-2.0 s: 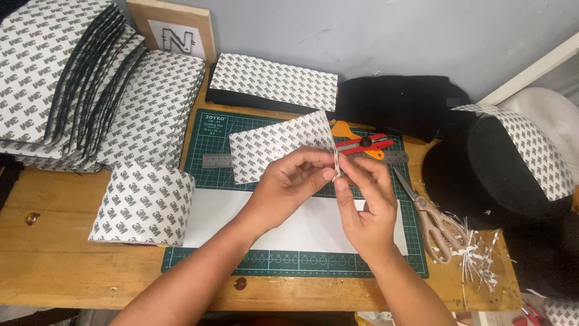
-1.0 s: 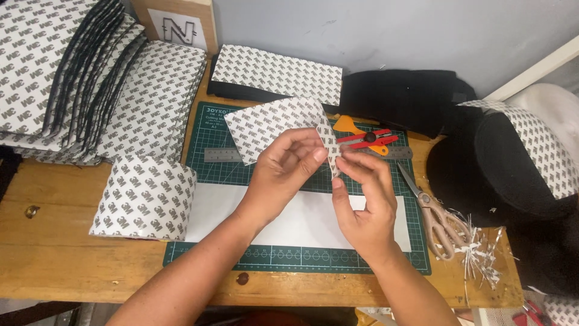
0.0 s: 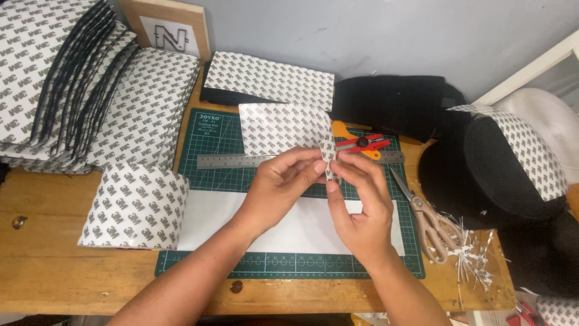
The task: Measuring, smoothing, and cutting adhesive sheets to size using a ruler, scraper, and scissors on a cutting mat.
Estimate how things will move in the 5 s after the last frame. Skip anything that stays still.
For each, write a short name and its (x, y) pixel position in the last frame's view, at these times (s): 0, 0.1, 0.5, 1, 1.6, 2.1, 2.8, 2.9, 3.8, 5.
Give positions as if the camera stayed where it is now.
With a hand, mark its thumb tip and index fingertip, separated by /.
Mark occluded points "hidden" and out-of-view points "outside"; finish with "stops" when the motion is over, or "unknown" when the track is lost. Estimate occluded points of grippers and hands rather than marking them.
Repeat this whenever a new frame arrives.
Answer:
white 3M-printed sheet: (291, 127) (294, 127) (287, 129) (283, 130) (276, 132) (275, 134) (272, 136) (273, 136) (273, 144) (277, 144)
white 3M-printed sheet: (286, 127) (289, 127) (283, 129) (278, 130) (271, 132) (271, 134) (266, 135) (266, 135) (258, 142) (260, 141)
left hand: (322, 166)/(326, 153) (322, 166)/(327, 155) (322, 167)/(325, 153) (330, 175)/(331, 157) (324, 166)/(329, 160) (329, 173)/(332, 162) (333, 179)/(333, 166) (333, 178)/(335, 167) (321, 179)/(324, 173) (317, 175)/(322, 168)
right hand: (332, 181)/(334, 163) (333, 181)/(332, 163) (335, 183)/(331, 163) (337, 180)/(336, 161) (338, 181)/(333, 165) (337, 179)/(336, 170) (343, 178)/(339, 173) (345, 178)/(340, 171) (356, 171)/(349, 168) (347, 171)/(347, 159)

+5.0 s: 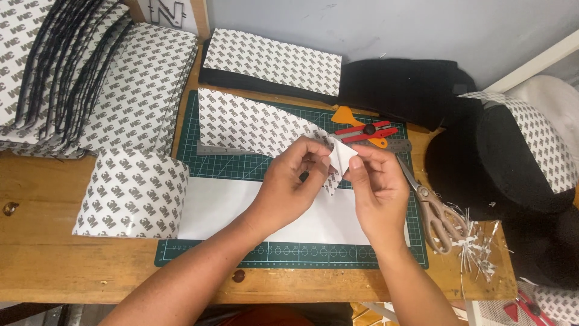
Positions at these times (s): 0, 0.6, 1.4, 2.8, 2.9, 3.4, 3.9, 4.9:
white 3M-printed sheet: (282, 130) (347, 151) (372, 133) (346, 134) (346, 131) (342, 141) (338, 147) (356, 150)
white 3M-printed sheet: (264, 127) (279, 120) (306, 125) (181, 75) (173, 63) (116, 37) (247, 30) (465, 91)
left hand: (324, 164)/(330, 156) (314, 158)/(315, 142) (272, 105)/(267, 88) (68, 17)/outside outside outside outside (474, 76)/(454, 82)
right hand: (356, 160)/(356, 147) (371, 150)/(366, 144) (426, 137)/(423, 131) (424, 149)/(424, 145) (423, 148)/(420, 144) (417, 148)/(413, 147) (414, 149)/(411, 146) (417, 148)/(421, 149)

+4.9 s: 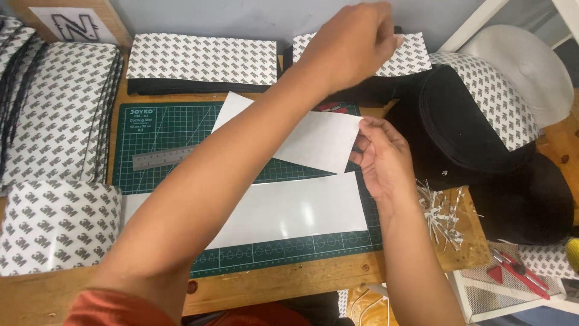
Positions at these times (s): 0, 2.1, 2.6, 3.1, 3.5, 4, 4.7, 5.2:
white 3M-printed sheet: (300, 136) (231, 45) (153, 113) (207, 162) (247, 189) (269, 204) (278, 210) (279, 213)
white 3M-printed sheet: (394, 56) (331, 77) (331, 77) (331, 77) (331, 77) (331, 77) hidden hidden
right hand: (361, 124)/(365, 125) (228, 116)/(215, 110) (293, 147)/(293, 142) (342, 170)/(342, 166) (351, 192)/(354, 187) (360, 210)/(362, 205) (361, 217)/(362, 215) (359, 222)/(360, 217)

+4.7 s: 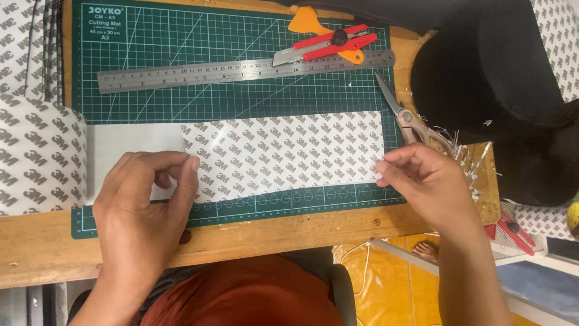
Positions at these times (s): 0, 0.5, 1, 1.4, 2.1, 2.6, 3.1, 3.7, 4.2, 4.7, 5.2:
left hand: (191, 162)/(187, 162) (197, 165)/(193, 166) (197, 164)/(192, 166) (200, 162)/(194, 163) (207, 168)/(191, 159) stops

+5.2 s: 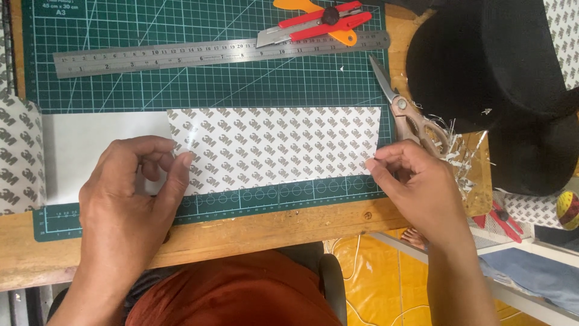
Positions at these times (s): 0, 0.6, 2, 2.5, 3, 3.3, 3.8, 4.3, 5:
white 3M-printed sheet: (277, 146) (277, 146) (279, 146) (281, 145) (285, 144) stops

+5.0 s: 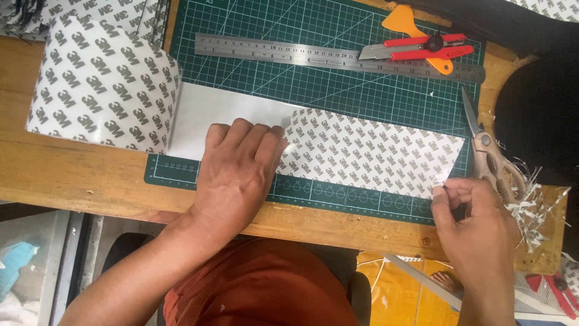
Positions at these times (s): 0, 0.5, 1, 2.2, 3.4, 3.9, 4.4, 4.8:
orange plastic scraper: (416, 34) (416, 34) (416, 34) (416, 34) (473, 46) (398, 120) (456, 155) (444, 188)
left hand: (283, 137)/(278, 134) (284, 138)/(272, 134) (284, 140)/(271, 117) (272, 159)/(286, 141) (356, 229)/(347, 160) (356, 226)/(340, 160) (354, 223)/(339, 156) (352, 222)/(339, 157)
right hand: (440, 194)/(451, 184) (439, 193)/(451, 185) (438, 194)/(453, 183) (405, 175)/(410, 140) (490, 51)/(481, 65) (424, 123)/(413, 110) (474, 163)/(473, 159) (459, 193)/(456, 189)

